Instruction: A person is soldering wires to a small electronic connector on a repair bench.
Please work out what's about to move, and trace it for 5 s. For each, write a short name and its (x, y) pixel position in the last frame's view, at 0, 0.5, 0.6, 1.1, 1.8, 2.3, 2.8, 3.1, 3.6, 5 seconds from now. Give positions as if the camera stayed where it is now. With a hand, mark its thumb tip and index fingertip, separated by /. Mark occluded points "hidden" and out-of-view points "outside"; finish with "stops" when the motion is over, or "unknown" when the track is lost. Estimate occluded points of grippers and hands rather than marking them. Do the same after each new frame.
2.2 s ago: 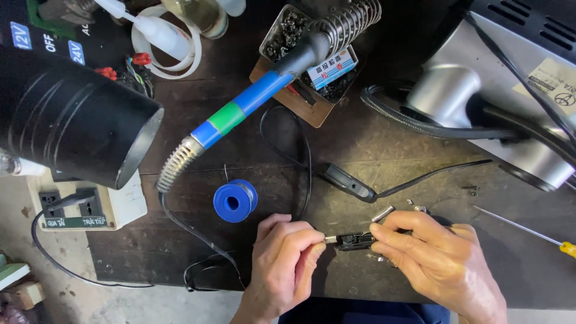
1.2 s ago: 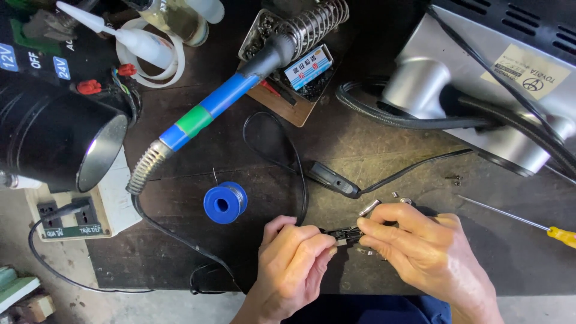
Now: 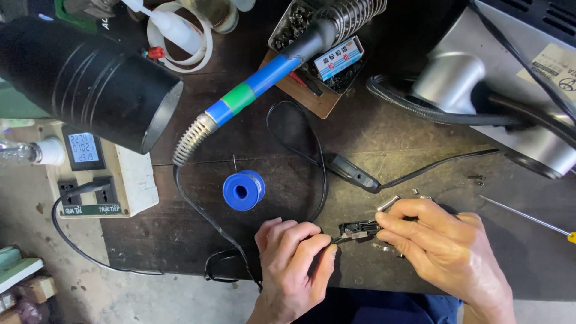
black plug housing half with spring: (359, 229) (359, 230) (358, 229) (363, 230) (364, 230) (365, 229) (365, 230) (367, 229) (370, 238) (370, 238)
black cable with metal contact: (340, 240) (338, 241) (337, 241) (339, 238) (337, 236) (336, 237) (334, 238) (332, 251) (343, 270) (368, 281)
left hand: (333, 242)/(330, 240) (325, 245)/(327, 241) (325, 245)/(327, 241) (328, 245)/(328, 240) (323, 242)/(326, 240) (322, 241)/(323, 240) (326, 242)/(325, 237) (323, 254)/(322, 252) (327, 274)/(331, 271) (349, 302)/(357, 284)
right hand: (381, 231)/(382, 220) (381, 233)/(381, 219) (380, 234)/(380, 218) (379, 240)/(382, 215) (391, 228)/(383, 218) (390, 230)/(383, 217) (389, 231)/(383, 217) (391, 234)/(384, 220) (406, 245)/(409, 246) (370, 301)/(379, 302)

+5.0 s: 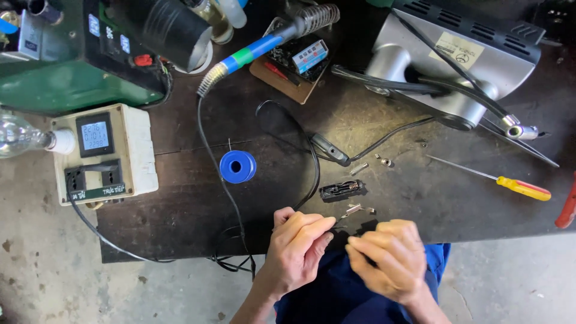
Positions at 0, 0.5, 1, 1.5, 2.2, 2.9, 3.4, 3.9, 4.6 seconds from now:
black cable with metal contact: (342, 217) (343, 227) (342, 256) (334, 238) (334, 247) (335, 245) (337, 239) (335, 233) (331, 236)
left hand: (327, 235)/(333, 222) (330, 240)/(336, 230) (338, 255)/(339, 253) (327, 248)/(320, 254) (329, 250)/(324, 256) (330, 250)/(325, 254) (332, 246)/(325, 252) stops
right hand: (347, 244)/(354, 241) (347, 232)/(353, 236) (348, 258)/(348, 266) (341, 249)/(353, 244) (337, 258)/(338, 265) (337, 254)/(336, 263) (339, 251)/(342, 250) (338, 252)/(345, 238) (337, 244)/(340, 248)

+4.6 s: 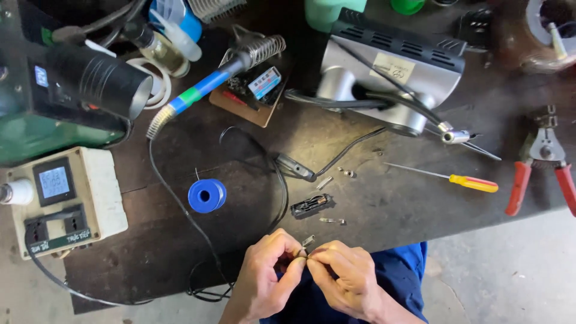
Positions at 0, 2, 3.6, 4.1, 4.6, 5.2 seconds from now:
blue and green soldering iron: (205, 86) (205, 86) (205, 86) (205, 86) (205, 86) (202, 72)
black cable with metal contact: (303, 249) (303, 226) (309, 209) (308, 214) (296, 223) (296, 223)
left hand: (302, 258)/(296, 267) (290, 243)/(290, 237) (297, 206)/(300, 207) (294, 215)/(296, 210) (234, 283)/(232, 278) (210, 308)/(203, 299)

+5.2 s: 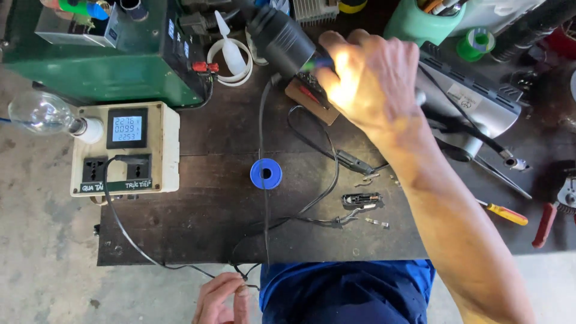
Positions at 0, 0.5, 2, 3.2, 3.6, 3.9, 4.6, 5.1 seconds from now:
blue and green soldering iron: (322, 64) (451, 191) (471, 271) (460, 276) (466, 282) (464, 284) (471, 277) (465, 275)
blue solder spool: (265, 174) (265, 174) (352, 251) (366, 238) stops
black cable with metal contact: (339, 221) (339, 221) (339, 221) (349, 248) (360, 243) (340, 274) (348, 255) (348, 255)
black work lamp: (282, 41) (282, 41) (282, 41) (282, 41) hidden hidden hidden (260, 109)
left hand: (248, 286)/(241, 277) (229, 282)/(232, 273) (364, 251)/(354, 224) (356, 257)/(356, 258) (365, 248)/(362, 250) (344, 280)/(343, 277) unknown
right hand: (317, 69)/(328, 41) (465, 188)/(437, 183) (470, 270)/(459, 257) (458, 278)/(442, 261) (464, 281)/(457, 262) (466, 282)/(458, 267) (482, 281)/(457, 260) (472, 276)/(454, 262)

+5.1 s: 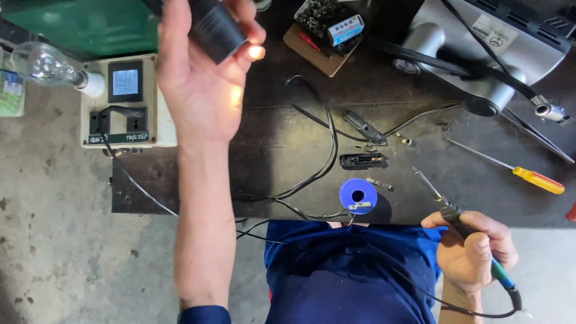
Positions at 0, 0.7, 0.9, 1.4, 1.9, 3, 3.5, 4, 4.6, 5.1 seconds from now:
blue and green soldering iron: (472, 238) (469, 248) (460, 261) (433, 262) (425, 256) stops
black cable with metal contact: (342, 212) (346, 237) (338, 250) (339, 241) (340, 240) stops
black work lamp: (212, 27) (224, 37) stops
left hand: (173, 8)/outside (326, 228)/(340, 230) (323, 229)/(336, 241) (331, 229)/(337, 232) (328, 233)/(336, 232) (329, 233)/(339, 233) stops
right hand: (477, 239)/(461, 225) (473, 244)/(463, 230) (456, 261)/(451, 249) (415, 267)/(419, 255) (408, 259)/(408, 250) (407, 256)/(409, 247) stops

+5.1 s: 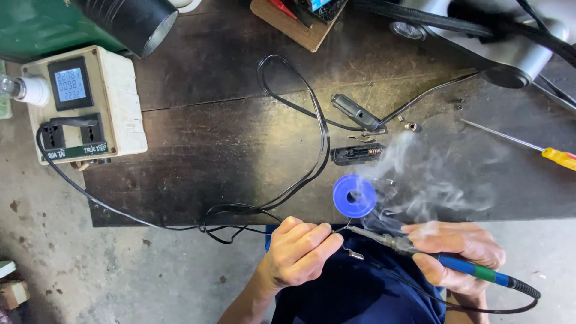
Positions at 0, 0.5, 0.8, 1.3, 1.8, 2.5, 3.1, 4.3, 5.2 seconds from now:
blue and green soldering iron: (439, 258) (442, 258) (442, 257) (444, 256) (474, 261) (415, 233) (492, 251) (457, 239) (488, 254)
blue solder spool: (354, 196) (354, 196) (354, 196) (354, 196) (354, 196) (376, 206) (482, 173) stops
black cable with metal contact: (342, 239) (343, 239) (345, 238) (347, 237) (346, 245) (318, 227) (357, 197) (361, 185) (370, 211)
left hand: (319, 240)/(337, 238) (323, 236)/(339, 237) (325, 235)/(341, 237) (330, 236)/(342, 237) (328, 237)/(341, 242) (307, 224)/(314, 223) (337, 192)/(347, 194) (343, 177)/(352, 181) (386, 204)/(366, 190)
right hand: (417, 258)/(418, 245) (421, 257)/(421, 246) (418, 255)/(420, 244) (417, 252)/(419, 242) (466, 264)/(456, 253) (367, 223)/(395, 210) (470, 237)/(484, 226) (434, 221)/(442, 227) (479, 240)/(479, 241)

